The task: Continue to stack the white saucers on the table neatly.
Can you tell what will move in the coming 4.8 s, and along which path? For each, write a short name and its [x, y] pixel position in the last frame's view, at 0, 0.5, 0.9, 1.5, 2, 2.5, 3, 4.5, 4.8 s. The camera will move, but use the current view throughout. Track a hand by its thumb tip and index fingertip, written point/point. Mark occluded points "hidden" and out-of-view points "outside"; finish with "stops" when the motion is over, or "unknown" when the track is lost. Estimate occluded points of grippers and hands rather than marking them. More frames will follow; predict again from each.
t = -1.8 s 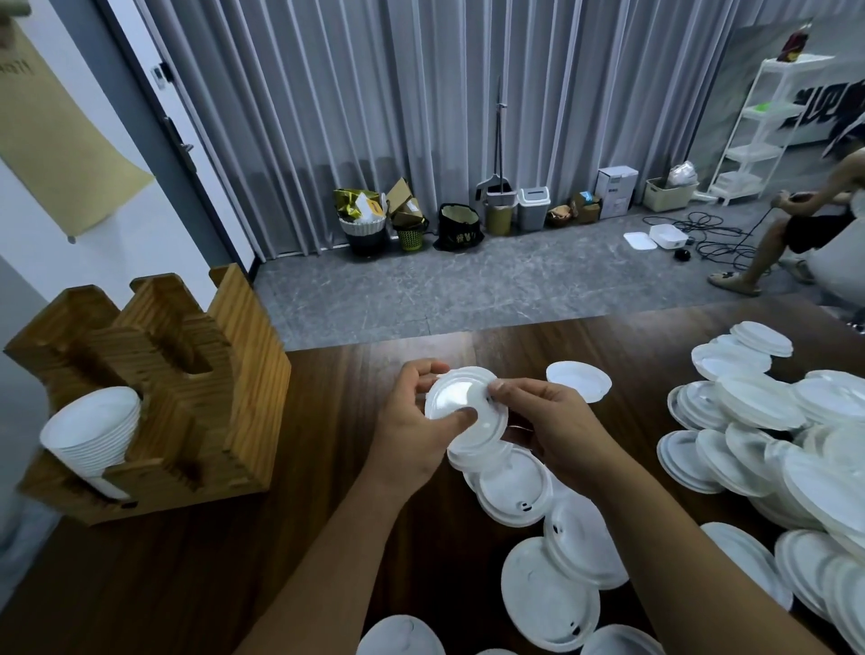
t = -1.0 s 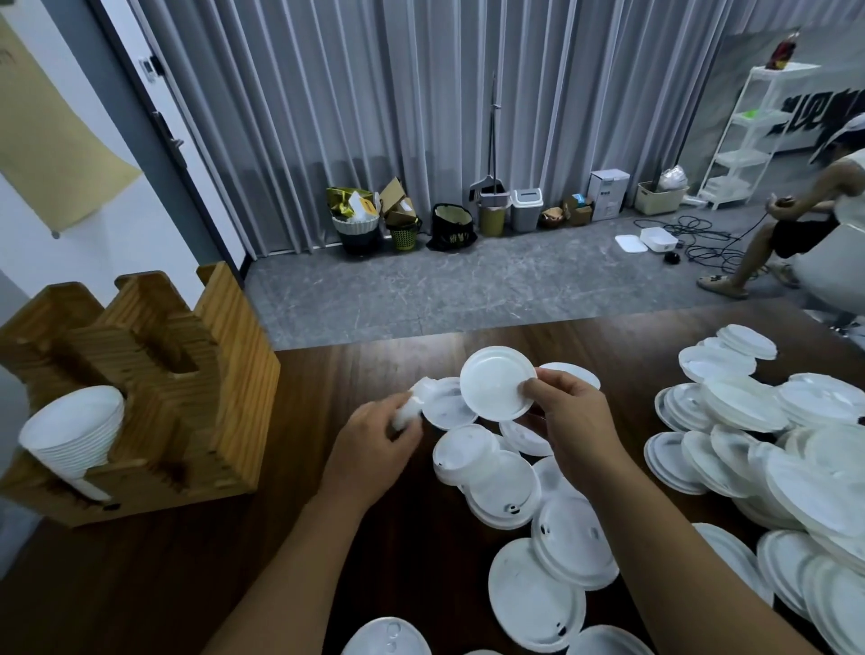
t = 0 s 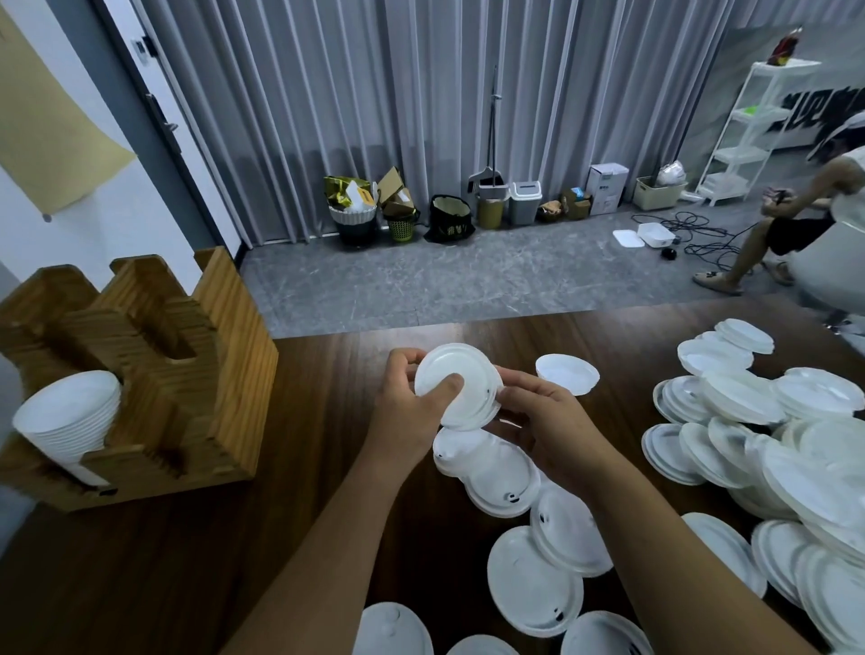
stack of white plastic lids: [464, 388] [470, 389] [462, 387] [507, 366] [507, 371] [480, 380] [482, 387] [498, 388] [475, 397]
white plastic lid: hidden hidden hidden [461, 394] [423, 398] [468, 375] [482, 387] hidden hidden
white plastic lid: [464, 450] [464, 450] [464, 450] [464, 450] [464, 450] [464, 450] [464, 450] [393, 422] [376, 411]
left hand: [455, 370]/[428, 352] [471, 382]/[446, 353] [465, 374]/[438, 349] [420, 419]/[454, 383] [418, 411]/[400, 395] [457, 372]/[437, 354] [469, 380]/[453, 356] [385, 420]/[373, 407] [380, 396]/[370, 382]
right hand: [495, 389]/[473, 370] [504, 373]/[479, 377] [494, 399]/[475, 370] [530, 371]/[532, 358] [531, 372]/[533, 358] [511, 376]/[502, 364] [521, 362]/[499, 368] [522, 385]/[523, 374] [501, 394]/[502, 381]

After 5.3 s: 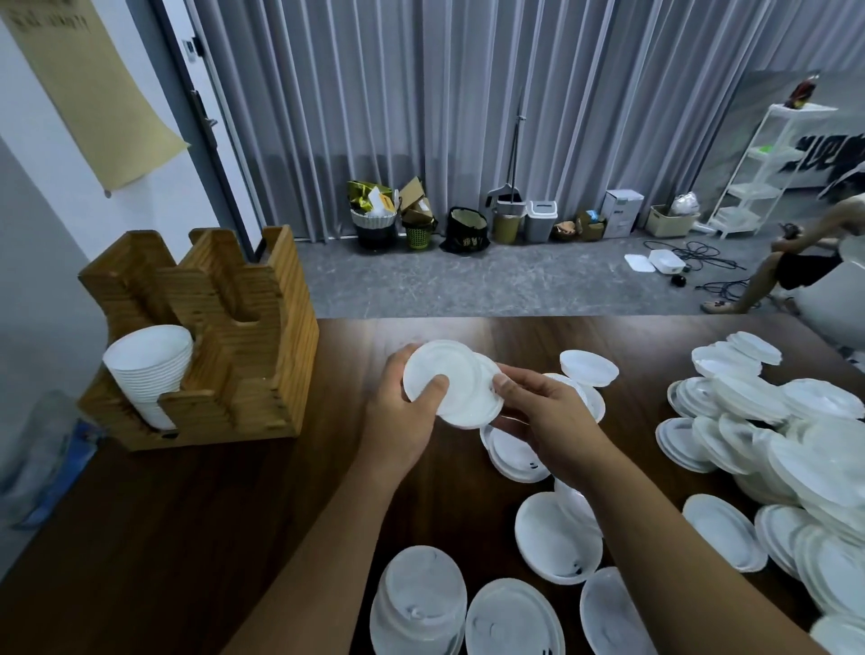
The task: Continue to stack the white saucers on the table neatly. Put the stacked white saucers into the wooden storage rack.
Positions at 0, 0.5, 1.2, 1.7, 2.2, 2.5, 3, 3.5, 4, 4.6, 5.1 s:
stack of white plastic lids: [470, 392] [417, 395] [356, 393] [324, 407] [302, 413] [275, 365] [122, 320] [133, 328] [138, 336] stops
white plastic lid: [441, 377] [414, 396] [356, 393] hidden hidden hidden hidden hidden hidden hidden hidden
left hand: [440, 370]/[422, 347] [413, 387]/[380, 367] [352, 378]/[323, 358] [328, 391]/[295, 370] [304, 389]/[298, 359] [229, 372]/[225, 354] [66, 315]/[73, 307] [86, 323]/[85, 319] [92, 333]/[93, 333] [69, 332]/[91, 336] [169, 366]/[182, 369]
right hand: [498, 374]/[486, 367] [452, 374]/[436, 367] [394, 370]/[386, 380] [368, 374]/[358, 382] [335, 380]/[330, 371] [319, 357]/[310, 345] [169, 307]/[170, 312] [174, 314]/[175, 329] [180, 314]/[175, 325] [180, 323]/[184, 340] [286, 344]/[289, 368]

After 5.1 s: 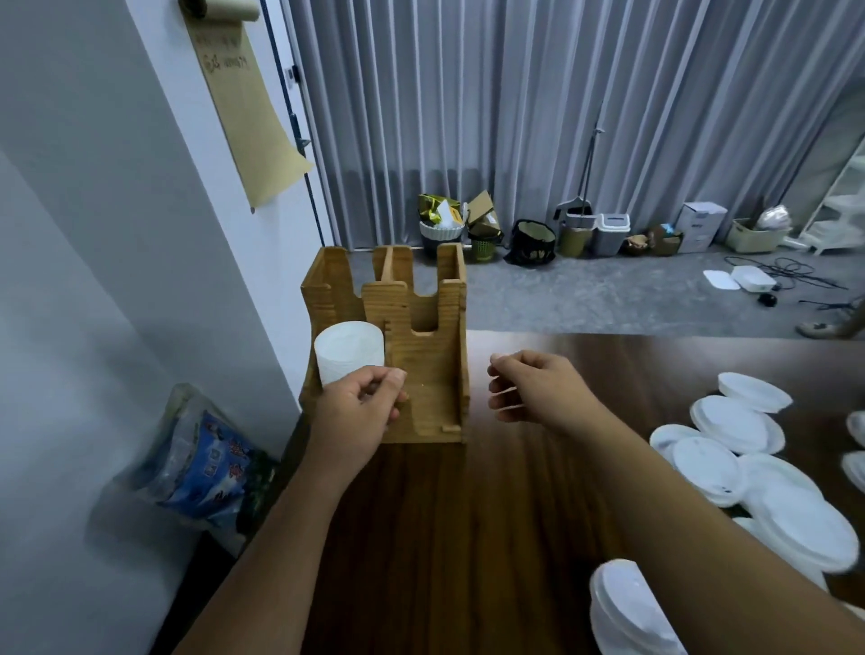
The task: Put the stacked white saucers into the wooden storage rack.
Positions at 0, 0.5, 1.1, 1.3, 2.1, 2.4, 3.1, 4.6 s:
small stack of white lids: [632, 604] [632, 604] [579, 469] [611, 484] [642, 474] [650, 455] [687, 487] [713, 464]
white plastic lid: [652, 652] [652, 652] [652, 652] [652, 652] [661, 620] [655, 522] [766, 506] hidden
white plastic lid: outside outside outside outside outside outside outside [694, 458]
left hand: [394, 371]/[402, 375] [629, 553]/[609, 514] [567, 456]/[592, 470] [605, 454]/[618, 482] [627, 595]/[601, 550] [600, 493]/[595, 466] [701, 477]/[674, 447] [676, 448]/[655, 445]
right hand: [495, 357]/[489, 379] [627, 433]/[617, 454] [684, 472]/[668, 470] [680, 474]/[665, 445] [672, 464]/[672, 454] [683, 449]/[684, 442] [731, 468]/[702, 460] [754, 462]/[731, 437]

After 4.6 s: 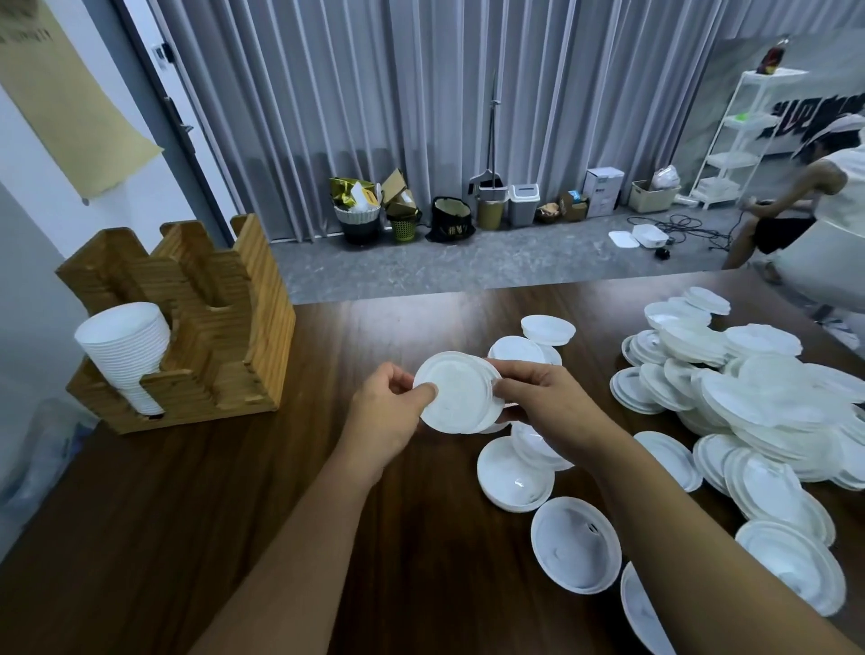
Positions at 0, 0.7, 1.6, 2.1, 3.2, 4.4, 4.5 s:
small stack of white lids: [470, 394] [492, 376] [417, 373] [416, 374] [453, 362] [386, 387] [387, 390]
white plastic lid: [453, 392] [492, 374] hidden hidden hidden hidden hidden
white plastic lid: [468, 396] [468, 396] [475, 385] [475, 352] [449, 349] hidden hidden
white plastic lid: hidden hidden [458, 362] [458, 362] [458, 362] [445, 380] [445, 383]
left hand: [432, 384]/[416, 385] [469, 359]/[462, 350] [411, 370]/[399, 352] [412, 369]/[395, 350] [442, 360]/[440, 340] [380, 388]/[365, 364] [380, 391]/[365, 364]
right hand: [492, 386]/[471, 367] [510, 377]/[503, 357] [466, 430]/[477, 376] [492, 368]/[493, 348] [473, 355]/[473, 347] [462, 402]/[461, 369] [463, 386]/[462, 375]

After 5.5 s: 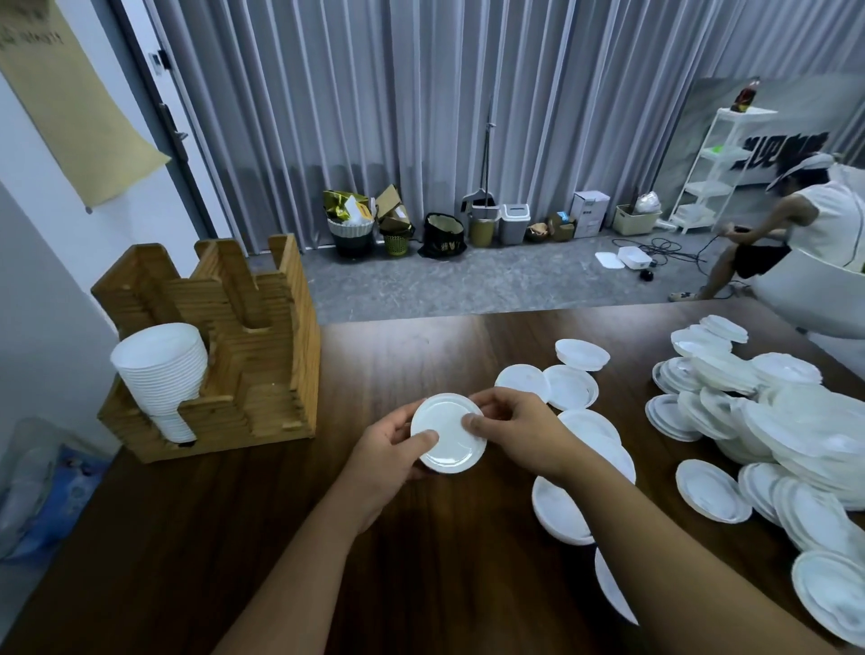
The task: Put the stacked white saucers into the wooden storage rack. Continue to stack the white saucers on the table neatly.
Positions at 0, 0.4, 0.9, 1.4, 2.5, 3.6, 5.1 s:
small stack of white lids: [449, 434] [416, 422] [321, 400] [147, 345] [138, 330] [129, 326] hidden
white plastic lid: [449, 432] [378, 428] hidden hidden hidden hidden hidden
white plastic lid: [522, 382] [522, 382] [522, 382] [522, 382] [522, 382] [522, 382] [498, 368]
left hand: [437, 428]/[435, 401] [408, 420]/[390, 391] [286, 393]/[288, 379] [97, 328]/[105, 329] [101, 330]/[114, 323] [172, 359]/[187, 366] [488, 368]/[487, 365]
right hand: [466, 412]/[464, 404] [441, 417]/[443, 403] [368, 383]/[358, 378] [208, 325]/[212, 331] [190, 310]/[192, 323] [329, 335]/[324, 346] [589, 383]/[600, 383]

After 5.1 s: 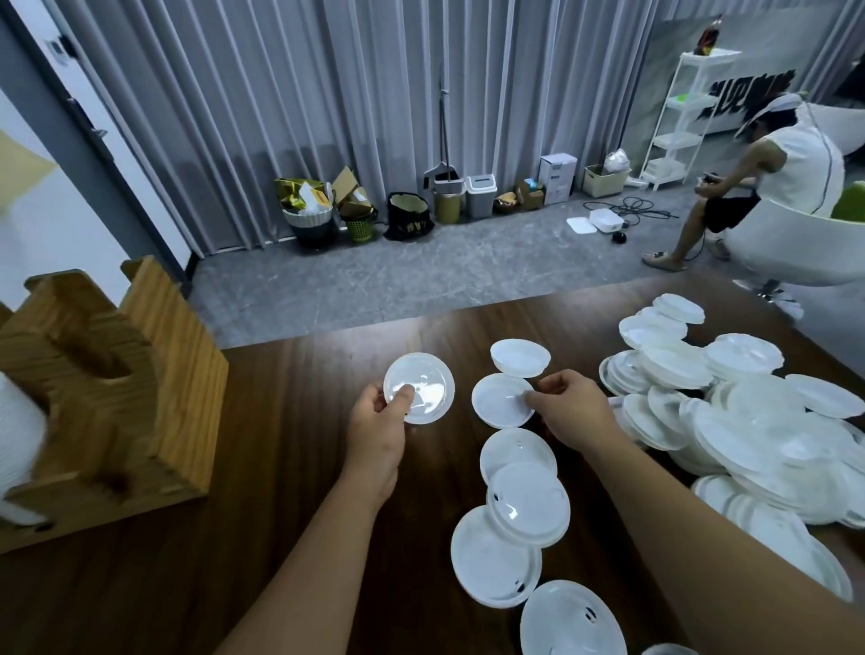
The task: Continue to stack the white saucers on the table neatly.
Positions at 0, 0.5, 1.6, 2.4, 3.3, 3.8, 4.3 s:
white plastic lid: [419, 388] [454, 379] [529, 375] [519, 382] [498, 390] [512, 386] [557, 398]
white plastic lid: [503, 401] [504, 404] [531, 373] [520, 381] [499, 390] [515, 389] [561, 402]
white plastic lid: [520, 357] [520, 357] [520, 357] [468, 369] [498, 390] [512, 386] [555, 397]
left hand: [408, 390]/[407, 385] [450, 377]/[441, 376] [480, 347]/[487, 351] [458, 375]/[444, 366] [487, 384]/[468, 374] [497, 373]/[485, 368] [556, 556]/[539, 475]
right hand: [524, 393]/[537, 391] [522, 394]/[524, 399] [553, 371]/[559, 371] [543, 375]/[548, 375] [514, 380]/[520, 377] [535, 376]/[538, 367] [583, 388]/[591, 386]

